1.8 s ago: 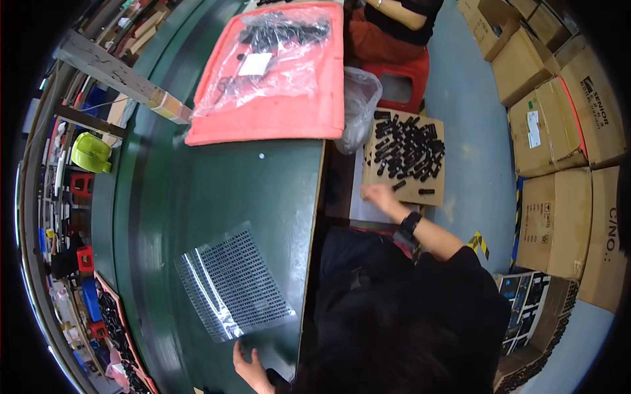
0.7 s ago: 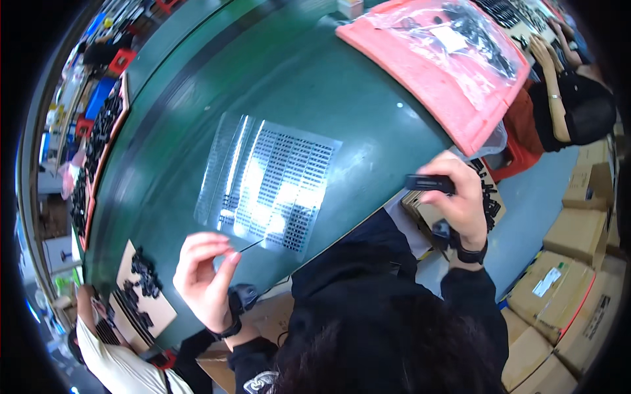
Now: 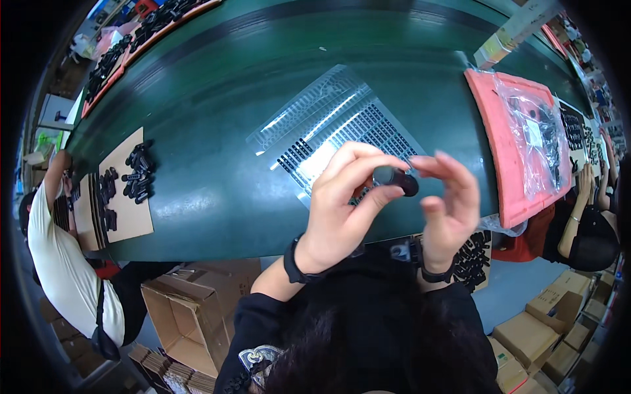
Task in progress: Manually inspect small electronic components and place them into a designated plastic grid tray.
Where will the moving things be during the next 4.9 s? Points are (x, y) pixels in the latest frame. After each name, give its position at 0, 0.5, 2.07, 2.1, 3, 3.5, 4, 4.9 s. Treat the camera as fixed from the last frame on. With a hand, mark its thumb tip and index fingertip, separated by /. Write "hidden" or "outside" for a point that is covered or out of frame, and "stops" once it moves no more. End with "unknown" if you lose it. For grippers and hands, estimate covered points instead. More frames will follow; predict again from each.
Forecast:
clear sheet of black stickers: (337, 128) (337, 128) (337, 128) (337, 128) (337, 128) (337, 128) (337, 128) (312, 167)
small black microphone: (396, 180) (370, 252) (390, 221) (390, 221) (364, 194) (322, 176) (140, 200) (134, 219)
left hand: (400, 193)/(396, 167) (370, 253)/(367, 241) (370, 232)/(336, 173) (371, 231)/(338, 174) (360, 204)/(359, 187) (318, 178)/(313, 172) (139, 209)/(141, 208) (262, 208)/(256, 176)
right hand: (431, 184)/(442, 155) (377, 259)/(369, 223) (381, 238)/(402, 209) (381, 239)/(403, 210) (370, 210)/(377, 187) (348, 175)/(329, 162) (399, 161)/(390, 125) (366, 230)/(363, 184)

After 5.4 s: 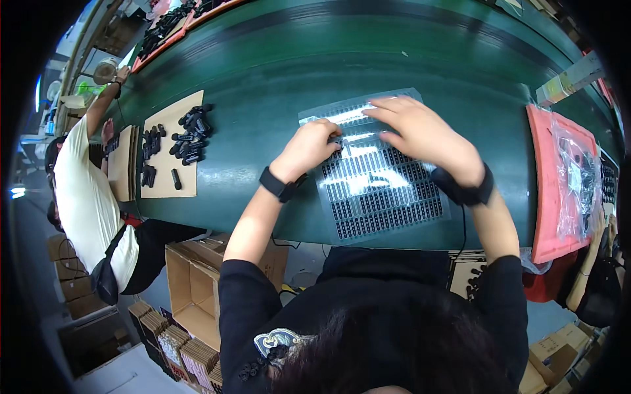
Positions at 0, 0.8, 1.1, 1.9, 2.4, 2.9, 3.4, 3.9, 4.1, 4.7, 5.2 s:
clear sheet of black stickers: (375, 167) (380, 181) (381, 175) stops
thin black sticker strips: hidden hidden hidden hidden hidden hidden hidden hidden (340, 177) (404, 164) (391, 186)
left hand: (337, 147)/(339, 134) (348, 150)/(350, 130) (345, 158)/(353, 139) (360, 150)/(364, 141) (362, 146)/(362, 142) (368, 145)/(366, 140) (361, 161)/(360, 150) (332, 175)/(330, 165) (340, 180)/(335, 150) (380, 185)/(385, 153) (381, 195)/(383, 164)
right hand: (385, 136)/(370, 110) (365, 164)/(368, 120) (357, 175)/(360, 129) unknown

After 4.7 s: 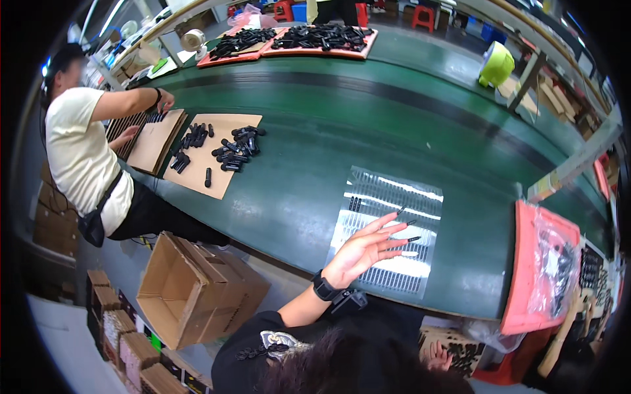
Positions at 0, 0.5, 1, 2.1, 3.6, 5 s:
small black microphone: hidden hidden hidden (476, 359) (458, 246) (431, 236)
thin black sticker strips: (409, 225) (394, 240) (391, 232) (397, 236) (455, 175) (429, 178)
left hand: (388, 234)/(396, 215) (386, 243)/(392, 222) (384, 241)/(390, 218) (392, 243)/(388, 214) (447, 242)/(443, 184) (429, 235)/(425, 187)
right hand: (454, 355)/(444, 344) (402, 373)/(397, 368) (419, 368)/(423, 368) (475, 359)/(478, 356) (446, 257)/(464, 237) (432, 244)/(435, 229)

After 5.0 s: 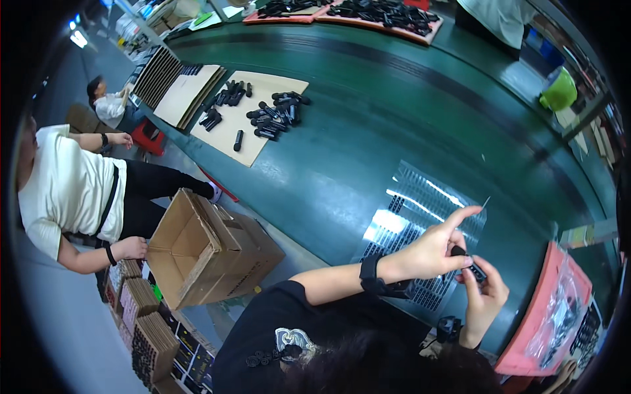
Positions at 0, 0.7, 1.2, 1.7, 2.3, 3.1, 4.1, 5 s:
small black microphone: (469, 265) (421, 246) (264, 107) hidden hidden hidden hidden hidden
thin black sticker strips: (486, 203) (438, 199) hidden hidden (350, 201) (366, 210) (377, 214) (375, 206)
left hand: (468, 265)/(479, 211) (416, 248)/(435, 202) (273, 107)/(253, 94) (263, 108)/(259, 103) (344, 184)/(344, 182) (357, 198)/(358, 194) (370, 204)/(371, 197) (367, 198)/(370, 194)
right hand: (468, 273)/(474, 258) (439, 254)/(435, 232) (473, 268)/(480, 246) (472, 283)/(478, 263) (498, 314)/(500, 304) unknown

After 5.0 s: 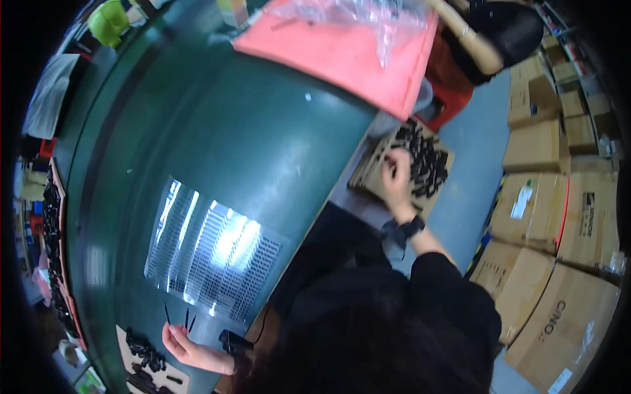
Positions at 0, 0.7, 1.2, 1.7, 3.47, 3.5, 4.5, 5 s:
small black microphone: hidden hidden (402, 168) (297, 212) (241, 279) (242, 278) (167, 274) (129, 156)
thin black sticker strips: (179, 317) (177, 334) (182, 301) (194, 205) hidden hidden (114, 256) (133, 282)
left hand: (172, 330)/(170, 324) (168, 345)/(163, 339) (174, 315)/(159, 306) (248, 275)/(184, 221) (243, 282)/(159, 245) (245, 281)/(162, 243) (173, 272)/(120, 267) (150, 307)/(129, 319)
right hand: (384, 166)/(386, 156) (390, 168)/(386, 162) (400, 165)/(396, 160) (315, 217)/(294, 193) (270, 270)/(237, 265) (268, 269)/(236, 263) (174, 249)/(154, 268) (129, 147)/(123, 153)

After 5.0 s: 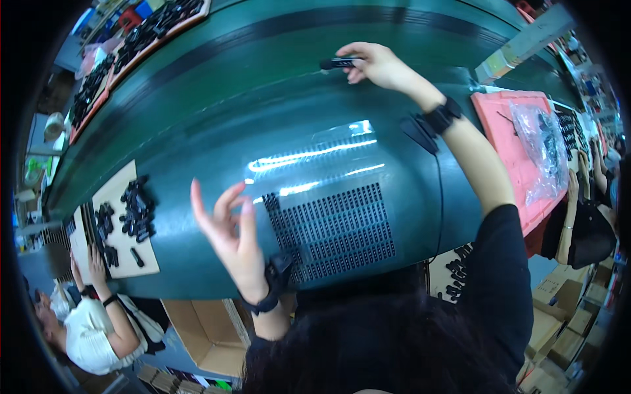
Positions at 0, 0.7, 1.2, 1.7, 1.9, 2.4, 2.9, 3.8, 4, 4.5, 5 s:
small black microphone: (340, 63) (234, 65) stops
small black microphone: hidden hidden hidden hidden hidden (449, 256) (480, 259) (438, 231) (433, 230) (436, 230) (443, 234)
thin black sticker strips: (274, 167) (240, 204) (258, 203) (248, 221) (260, 216) (272, 219) (316, 227) (445, 245) (439, 238) (442, 240) (450, 244)
left hand: (249, 201)/(195, 183) (227, 225)/(225, 212) (241, 215)/(243, 207) (232, 237)/(235, 230) (243, 230)/(244, 223) (255, 234)/(258, 230) (335, 229)/(331, 229) (426, 240)/(420, 243) (425, 243)/(418, 241) (427, 234)/(416, 239) (430, 237)/(420, 245)
right hand: (353, 59)/(338, 55) (446, 159)/(425, 133) (457, 270)/(461, 266) (453, 256)/(456, 251) (452, 255)/(455, 250) (454, 250)/(457, 248) (483, 261)/(481, 251) (429, 240)/(447, 217) (429, 238)/(443, 217) (430, 240)/(446, 218) (433, 243)/(452, 222)

